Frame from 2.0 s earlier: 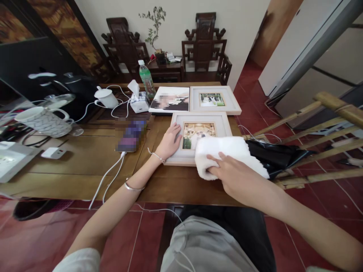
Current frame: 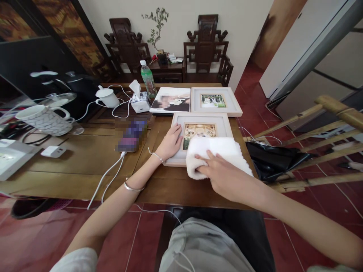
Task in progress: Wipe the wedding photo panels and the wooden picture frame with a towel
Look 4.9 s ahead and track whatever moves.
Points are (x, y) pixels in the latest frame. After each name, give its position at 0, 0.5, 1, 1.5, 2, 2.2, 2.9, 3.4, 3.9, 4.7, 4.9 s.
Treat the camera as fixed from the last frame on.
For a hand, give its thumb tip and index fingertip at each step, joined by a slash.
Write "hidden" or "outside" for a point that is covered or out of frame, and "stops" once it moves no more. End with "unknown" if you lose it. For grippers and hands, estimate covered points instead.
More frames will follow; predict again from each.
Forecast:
white folded towel: (217, 156) (211, 117) (207, 151) (206, 124) (202, 141) (199, 122) (214, 146) (203, 147) (235, 151) (247, 142) (238, 125)
right hand: (217, 176)/(195, 172) (207, 132)/(196, 127) (208, 169)/(190, 166) (201, 138)/(190, 135) (196, 157)/(185, 155) (186, 134)/(182, 131) (210, 164)/(198, 163) (186, 164)/(183, 163) (230, 170)/(215, 167) (244, 159)/(231, 158) (235, 139)/(222, 137)

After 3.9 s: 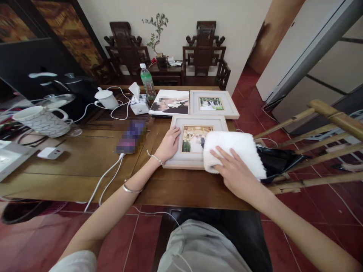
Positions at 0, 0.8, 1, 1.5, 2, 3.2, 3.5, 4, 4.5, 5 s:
white folded towel: (233, 153) (244, 143) (235, 127) (235, 149) (196, 114) (231, 119) (239, 139) (228, 127) (227, 143) (217, 124)
right hand: (228, 171)/(212, 168) (241, 160)/(228, 159) (232, 140)/(220, 139) (246, 171)/(226, 162) (188, 127)/(186, 127) (230, 129)/(220, 130) (237, 156)/(224, 154) (225, 138)/(212, 136) (221, 158)/(212, 157) (214, 137)/(204, 132)

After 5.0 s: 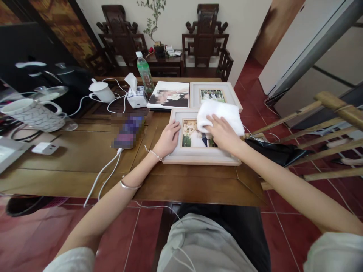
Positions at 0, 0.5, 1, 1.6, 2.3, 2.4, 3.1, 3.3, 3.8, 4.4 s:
white folded towel: (219, 118) (223, 140) (213, 114) (214, 150) (207, 134) (207, 146) (197, 113) (197, 135) (197, 146) (194, 151)
left hand: (178, 132)/(184, 127) (178, 132)/(184, 126) (178, 132)/(183, 125) (180, 132)/(183, 125) (179, 132)/(184, 125) (180, 132)/(184, 125) (178, 125)/(178, 115) (176, 123)/(179, 115) (179, 126)/(183, 122) (177, 126)/(182, 123)
right hand: (215, 131)/(205, 126) (220, 156)/(208, 157) (209, 130)/(198, 126) (214, 169)/(196, 169) (203, 150)/(191, 148) (204, 165)/(189, 164) (183, 128)/(181, 126) (190, 152)/(182, 152) (184, 164)/(179, 163) (178, 168)/(175, 168)

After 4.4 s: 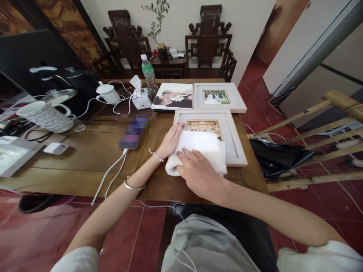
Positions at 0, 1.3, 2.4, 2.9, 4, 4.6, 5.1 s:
white folded towel: (199, 152) (254, 140) (240, 109) (248, 142) (223, 125) (228, 150) (210, 113)
left hand: (181, 128)/(186, 125) (187, 136)/(189, 129) (188, 135)/(193, 132) (188, 135)/(192, 132) (188, 134)/(191, 127) stops
right hand: (182, 169)/(180, 169) (247, 158)/(234, 154) (234, 121)/(225, 124) (251, 154)/(232, 155) (219, 140)/(207, 136) (220, 168)/(208, 166) (201, 126)/(195, 124)

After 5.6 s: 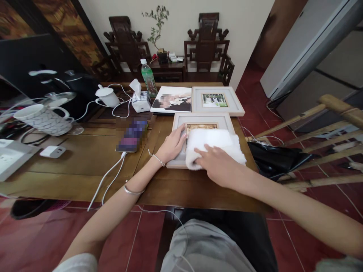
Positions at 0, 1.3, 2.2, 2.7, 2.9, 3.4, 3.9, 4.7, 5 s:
white folded towel: (214, 147) (202, 146) (205, 149) (253, 146) (244, 128) (250, 147) (198, 113) (249, 137) (246, 144)
left hand: (187, 135)/(186, 124) (184, 131)/(186, 126) (181, 138)/(188, 130) stops
right hand: (206, 164)/(198, 165) (193, 162)/(188, 163) (191, 166)/(190, 167) (251, 163)/(240, 166) (242, 143)/(231, 144) (250, 167)/(235, 167) (191, 125)/(187, 125) (239, 154)/(232, 155) (246, 158)/(230, 160)

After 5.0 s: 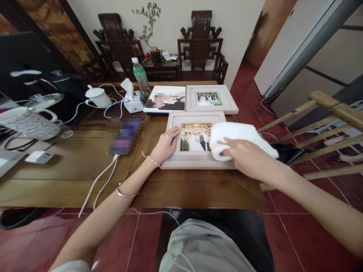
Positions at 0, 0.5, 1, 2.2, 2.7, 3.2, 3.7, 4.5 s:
white folded towel: (239, 141) (225, 120) (230, 156) (216, 124) (219, 133) (219, 127) (220, 134) (214, 114)
right hand: (240, 156)/(224, 158) (216, 133)/(213, 132) (232, 172)/(216, 171) (215, 139)/(202, 136) (212, 148)/(206, 149) (216, 142)/(205, 139) (211, 149)/(205, 146) (207, 129)/(199, 126)

